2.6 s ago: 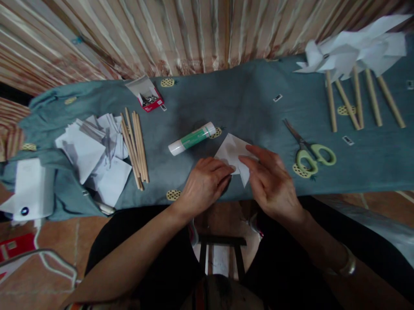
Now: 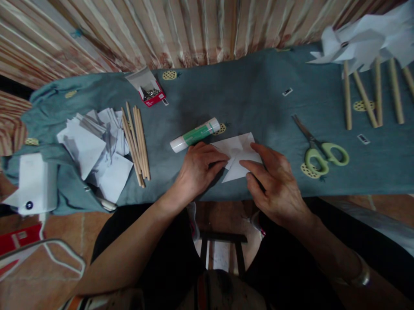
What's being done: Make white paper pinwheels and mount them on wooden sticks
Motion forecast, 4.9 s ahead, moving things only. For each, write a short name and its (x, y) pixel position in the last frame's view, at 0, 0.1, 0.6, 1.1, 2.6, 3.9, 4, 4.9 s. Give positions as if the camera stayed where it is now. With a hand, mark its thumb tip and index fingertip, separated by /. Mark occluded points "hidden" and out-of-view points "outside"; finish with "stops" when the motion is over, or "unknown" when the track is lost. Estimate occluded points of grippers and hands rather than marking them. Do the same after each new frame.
white paper pinwheel without a stick: (234, 158) (234, 159) (234, 159) (233, 159) (237, 162) (237, 167) stops
left hand: (227, 161)/(230, 162) (228, 161)/(230, 162) (227, 162)/(230, 162) (227, 162)/(229, 162) (240, 184)/(241, 169) (236, 192)/(236, 190) stops
right hand: (250, 176)/(239, 164) (249, 176)/(239, 164) (247, 176)/(233, 162) (244, 173)/(229, 163) (256, 175)/(247, 166) (246, 178)/(244, 180) (244, 177)/(243, 179) (241, 177)/(242, 178)

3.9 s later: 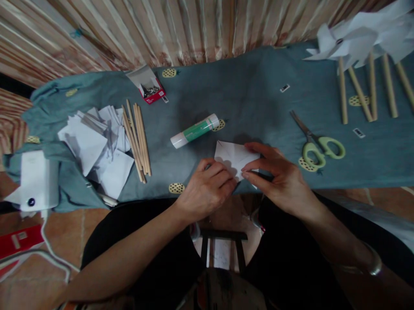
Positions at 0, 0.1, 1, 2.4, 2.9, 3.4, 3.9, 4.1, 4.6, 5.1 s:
left hand: (235, 185)/(235, 184) (236, 186)/(234, 185) (234, 185)/(234, 183) (237, 184)/(239, 179) (228, 176)/(231, 173) (234, 182)/(236, 173) (234, 183)/(229, 182) (234, 184)/(229, 185) (232, 189)/(228, 187) (233, 188)/(240, 181)
right hand: (245, 172)/(243, 174) (243, 171)/(242, 173) (240, 171)/(241, 172) (247, 175)/(234, 170) (262, 166)/(249, 159) (259, 171)/(248, 168) (257, 179)/(246, 170) (258, 180)/(250, 175) (255, 183)/(250, 181) (247, 178)/(245, 180)

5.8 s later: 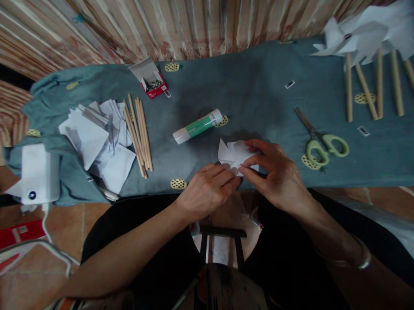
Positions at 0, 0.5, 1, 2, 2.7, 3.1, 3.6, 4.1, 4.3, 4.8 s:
white paper pinwheel without a stick: (237, 159) (237, 159) (237, 159) (236, 160) (236, 159) (237, 158) (238, 157) (243, 153) (242, 155) (240, 158)
left hand: (237, 184)/(238, 181) (237, 184)/(238, 180) (237, 184)/(238, 179) (236, 185)/(237, 180) (237, 185)/(237, 181) (237, 185)/(236, 183) (237, 183)/(234, 181) (223, 167)/(223, 166) (231, 171)/(235, 164) (240, 179)/(239, 176)
right hand: (243, 167)/(244, 171) (242, 168)/(244, 170) (241, 167)/(243, 171) (242, 168)/(243, 170) (243, 169)/(235, 167) (245, 177)/(231, 167) (242, 180)/(231, 168) (265, 162)/(257, 145) (263, 163)/(257, 150) (269, 170)/(254, 163)

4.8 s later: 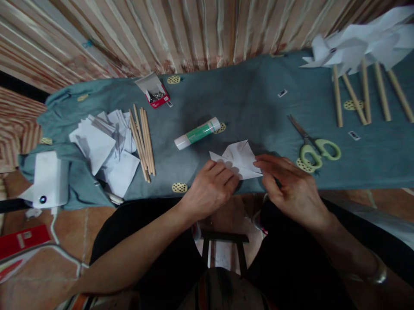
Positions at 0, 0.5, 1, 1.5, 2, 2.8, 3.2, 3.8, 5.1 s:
left hand: (238, 182)/(238, 180) (237, 185)/(235, 184) (238, 189)/(238, 187) (239, 189)/(237, 188) (239, 189)/(237, 187) (239, 189)/(238, 187) (240, 190)/(238, 187) (239, 190)/(238, 188) (230, 167)/(236, 177)
right hand: (266, 173)/(251, 167) (262, 182)/(253, 176) (248, 175)/(247, 177) (245, 173)/(246, 175) (244, 172)/(245, 174) (243, 174)/(246, 173) (245, 174)/(242, 172) (249, 180)/(240, 173) (248, 174)/(240, 174)

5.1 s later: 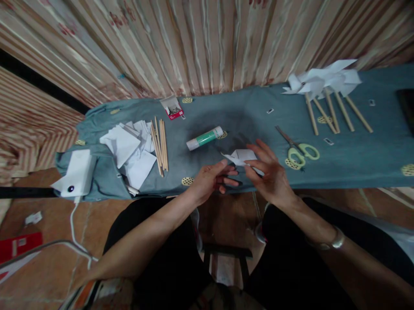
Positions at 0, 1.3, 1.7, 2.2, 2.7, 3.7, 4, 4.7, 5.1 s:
white paper pinwheel without a stick: (242, 158) (249, 154) (255, 155) (257, 159) (259, 162) (260, 155) stops
left hand: (231, 158)/(236, 170) (251, 159)/(250, 157) (256, 162)/(255, 160) (252, 166)/(252, 166) (252, 166)/(254, 167) (262, 157)/(257, 160) (262, 156)/(255, 161) (262, 158)/(256, 161) (261, 160)/(255, 161)
right hand: (246, 167)/(240, 169) (260, 170)/(257, 148) (272, 152)/(272, 127) (257, 167)/(257, 134) (258, 164)/(253, 141) (257, 156)/(258, 147) stops

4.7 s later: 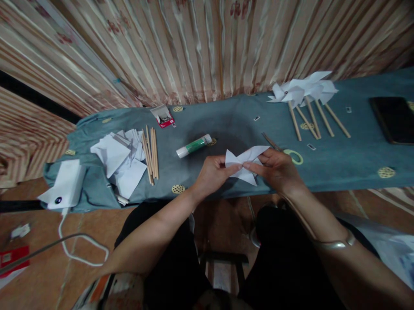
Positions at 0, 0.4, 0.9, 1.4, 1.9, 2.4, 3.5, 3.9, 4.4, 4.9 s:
white paper pinwheel without a stick: (244, 164) (244, 164) (243, 165) (246, 164) (250, 163) (255, 160) (255, 163) (240, 150) (235, 154) (241, 154)
left hand: (246, 167)/(242, 169) (245, 168)/(241, 169) (244, 168)/(241, 169) (245, 167)/(241, 169) (250, 167)/(246, 166) (255, 163)/(251, 163) (256, 167)/(251, 166) (241, 153)/(239, 151) (239, 157)/(236, 157) (243, 158)/(240, 159)
right hand: (240, 165)/(244, 158) (241, 164)/(245, 158) (240, 167)/(244, 158) (241, 164)/(246, 158) (245, 161)/(250, 155) (252, 159)/(255, 151) (256, 162)/(257, 152) (265, 156)/(266, 142) (248, 167)/(249, 163) (248, 161)/(251, 160)

